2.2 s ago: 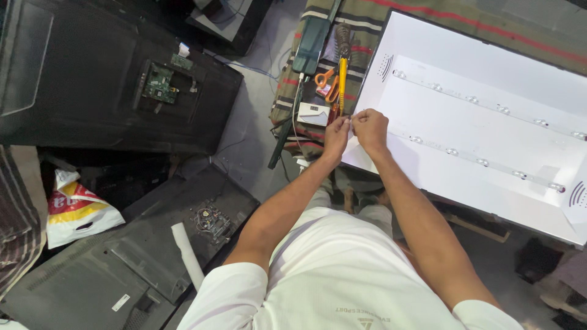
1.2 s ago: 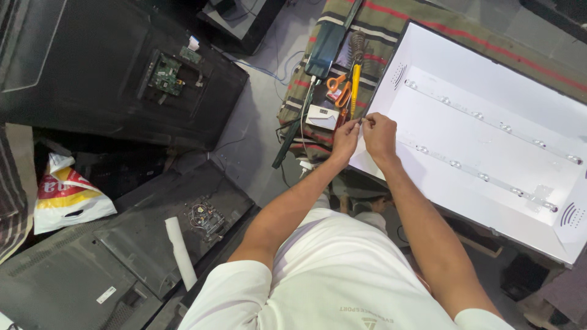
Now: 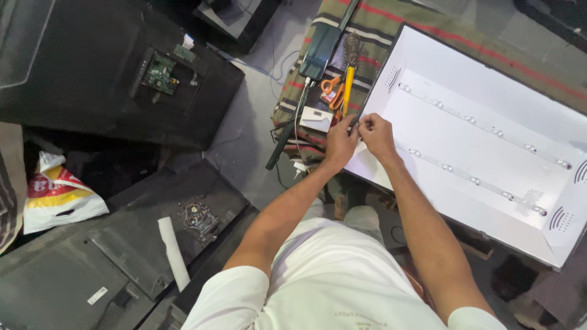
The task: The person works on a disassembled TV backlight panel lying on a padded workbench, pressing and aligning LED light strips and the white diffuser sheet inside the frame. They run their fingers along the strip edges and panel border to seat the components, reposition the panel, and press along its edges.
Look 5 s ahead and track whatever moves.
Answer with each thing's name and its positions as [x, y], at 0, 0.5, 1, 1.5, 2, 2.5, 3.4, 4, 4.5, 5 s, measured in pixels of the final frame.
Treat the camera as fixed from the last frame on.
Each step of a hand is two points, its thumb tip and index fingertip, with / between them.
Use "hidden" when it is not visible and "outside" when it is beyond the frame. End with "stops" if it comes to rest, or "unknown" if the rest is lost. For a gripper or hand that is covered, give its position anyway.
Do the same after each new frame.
thin white tape strip: [358, 126] [361, 121] [361, 118] [362, 119] [361, 112] [360, 110] [360, 105] [358, 106] [351, 113] [350, 114]
left hand: [357, 125]/[356, 116] [352, 122]/[356, 121] [355, 120]/[354, 120] [355, 119]/[354, 114] [357, 111]/[355, 107] [355, 109]/[353, 104] [352, 108]/[353, 107] [353, 101]/[352, 98] [342, 111]/[336, 118] [348, 115]/[346, 114]
right hand: [357, 118]/[358, 120] [357, 113]/[357, 117] [358, 112]/[355, 116] [358, 116]/[356, 113] [358, 116]/[360, 107] [359, 112]/[360, 105] [357, 103]/[357, 103] [357, 110]/[359, 101] [353, 109]/[355, 110] [353, 108]/[356, 111]

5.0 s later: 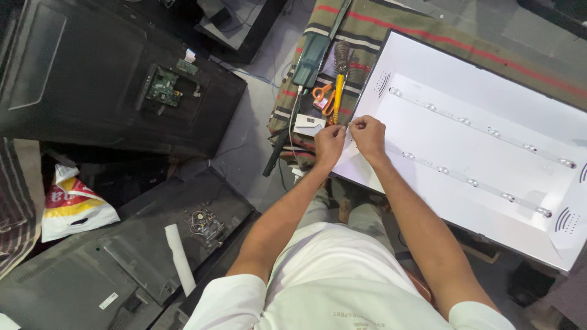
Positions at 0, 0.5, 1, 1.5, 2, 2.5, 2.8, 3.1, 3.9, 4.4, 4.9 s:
thin white tape strip: [348, 126] [347, 129] [351, 129] [352, 127] [353, 126] [353, 130] [355, 135] [355, 134] [360, 122] [360, 118] [360, 115]
left hand: [345, 127]/[343, 126] [346, 128]/[345, 126] [346, 126]/[345, 126] [347, 127]/[346, 125] [349, 127]/[348, 125] [349, 126]/[348, 125] [349, 125]/[349, 123] [350, 126]/[349, 123] [356, 121]/[356, 118] [354, 121]/[354, 121] [357, 115]/[354, 115]
right hand: [350, 121]/[353, 123] [351, 122]/[354, 121] [355, 120]/[357, 121] [356, 122]/[358, 119] [355, 121]/[356, 122] [355, 120]/[360, 121] [356, 120]/[361, 119] [356, 120]/[362, 119] [359, 115]/[361, 117] [359, 114]/[359, 117] [360, 118]/[360, 110]

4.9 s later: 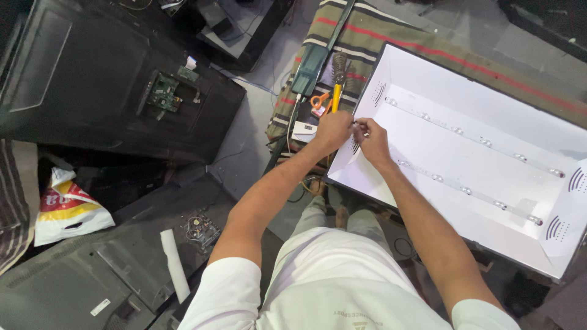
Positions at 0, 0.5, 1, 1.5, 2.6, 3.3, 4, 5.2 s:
thin white tape strip: [354, 124] [354, 120] [354, 116] [359, 113] [354, 171] [349, 169] [341, 162] [336, 163]
left hand: [351, 124]/[348, 124] [350, 121]/[348, 121] [349, 116]/[350, 116] [349, 112]/[347, 113] [347, 171]/[354, 174] [311, 171]/[314, 183] [325, 168]/[331, 163] [339, 162]/[338, 158]
right hand: [354, 126]/[354, 119] [351, 126]/[354, 121] [350, 120]/[353, 117] [357, 110]/[356, 112] [357, 174]/[355, 171] [349, 168]/[349, 170] [340, 159]/[342, 162] [340, 157]/[341, 158]

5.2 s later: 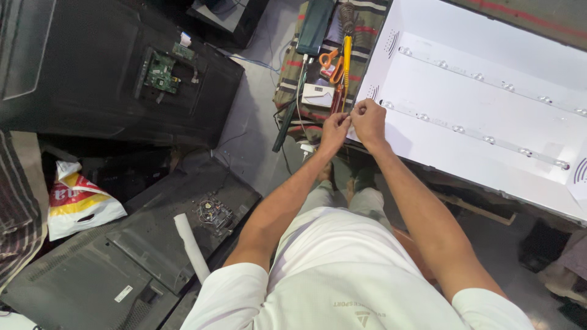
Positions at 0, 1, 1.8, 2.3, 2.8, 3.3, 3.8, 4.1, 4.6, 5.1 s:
thin white tape strip: [350, 114] [352, 111] [355, 107] [351, 108] [351, 108] [355, 107] [357, 102] [365, 90] [351, 101] [366, 87]
left hand: [353, 113]/[352, 110] [353, 114]/[350, 108] [354, 110]/[351, 106] [354, 110]/[351, 105] [352, 108]/[351, 104] [355, 109]/[352, 106] [356, 108]/[352, 107] [354, 108]/[351, 106] [350, 95]/[354, 101] [361, 74]/[362, 88]
right hand: [355, 105]/[356, 106] [354, 100]/[356, 102] [358, 94]/[356, 98] [354, 97]/[355, 99] [353, 94]/[357, 95] [353, 93]/[353, 98] [354, 90]/[355, 99] [365, 80]/[365, 87] [350, 107]/[353, 104] [374, 79]/[370, 82]

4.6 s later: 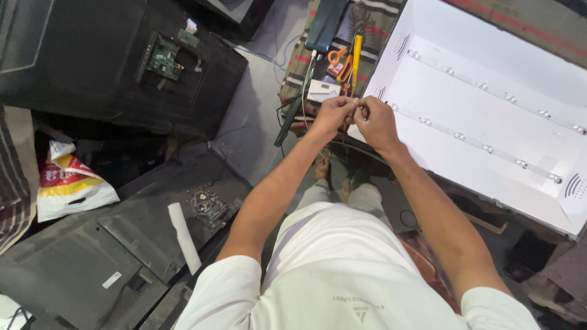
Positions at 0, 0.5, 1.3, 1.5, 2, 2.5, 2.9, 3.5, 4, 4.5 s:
thin white tape strip: [359, 104] [374, 91] [367, 81] [366, 79] [363, 84] [369, 78] [369, 77] [367, 76] [375, 63] [379, 73]
left hand: [357, 98]/[361, 104] [369, 78]/[370, 92] [361, 89]/[357, 92] [360, 87]/[357, 91] [363, 87]/[358, 92] [362, 84]/[360, 87] [362, 85]/[362, 84] [362, 83]/[360, 87] [361, 82]/[360, 83] [372, 69]/[378, 69]
right hand: [357, 110]/[361, 107] [383, 84]/[378, 87] [368, 75]/[371, 78] [367, 73]/[371, 75] [369, 72]/[371, 73] [375, 69]/[376, 68] [373, 67]/[374, 68] [373, 66]/[377, 65] [378, 55]/[382, 55] [385, 66]/[387, 65]

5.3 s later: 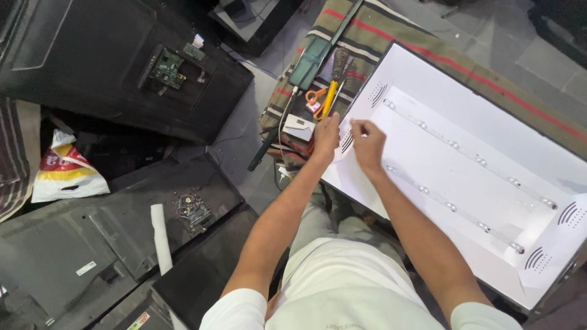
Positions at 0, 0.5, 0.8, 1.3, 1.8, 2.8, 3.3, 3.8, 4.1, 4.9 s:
thin white tape strip: [351, 121] [348, 117] [346, 118] [346, 117] [342, 120] [344, 121] [345, 120] [349, 116] [352, 112] [361, 131]
left hand: [337, 112]/[338, 126] [336, 117]/[338, 115] [338, 121]/[340, 120] [340, 119]/[338, 122] [343, 121]/[339, 124] [343, 119]/[340, 122] [344, 117]/[341, 121] [342, 119]/[339, 123] [342, 120]/[339, 124] [360, 124]/[363, 129]
right hand: [351, 122]/[352, 123] [348, 114]/[352, 117] [347, 114]/[348, 117] [348, 113]/[348, 117] [348, 113]/[350, 113] [348, 114]/[350, 112] [348, 113]/[353, 111] [352, 110]/[356, 110] [354, 108]/[358, 108] [362, 132]/[365, 131]

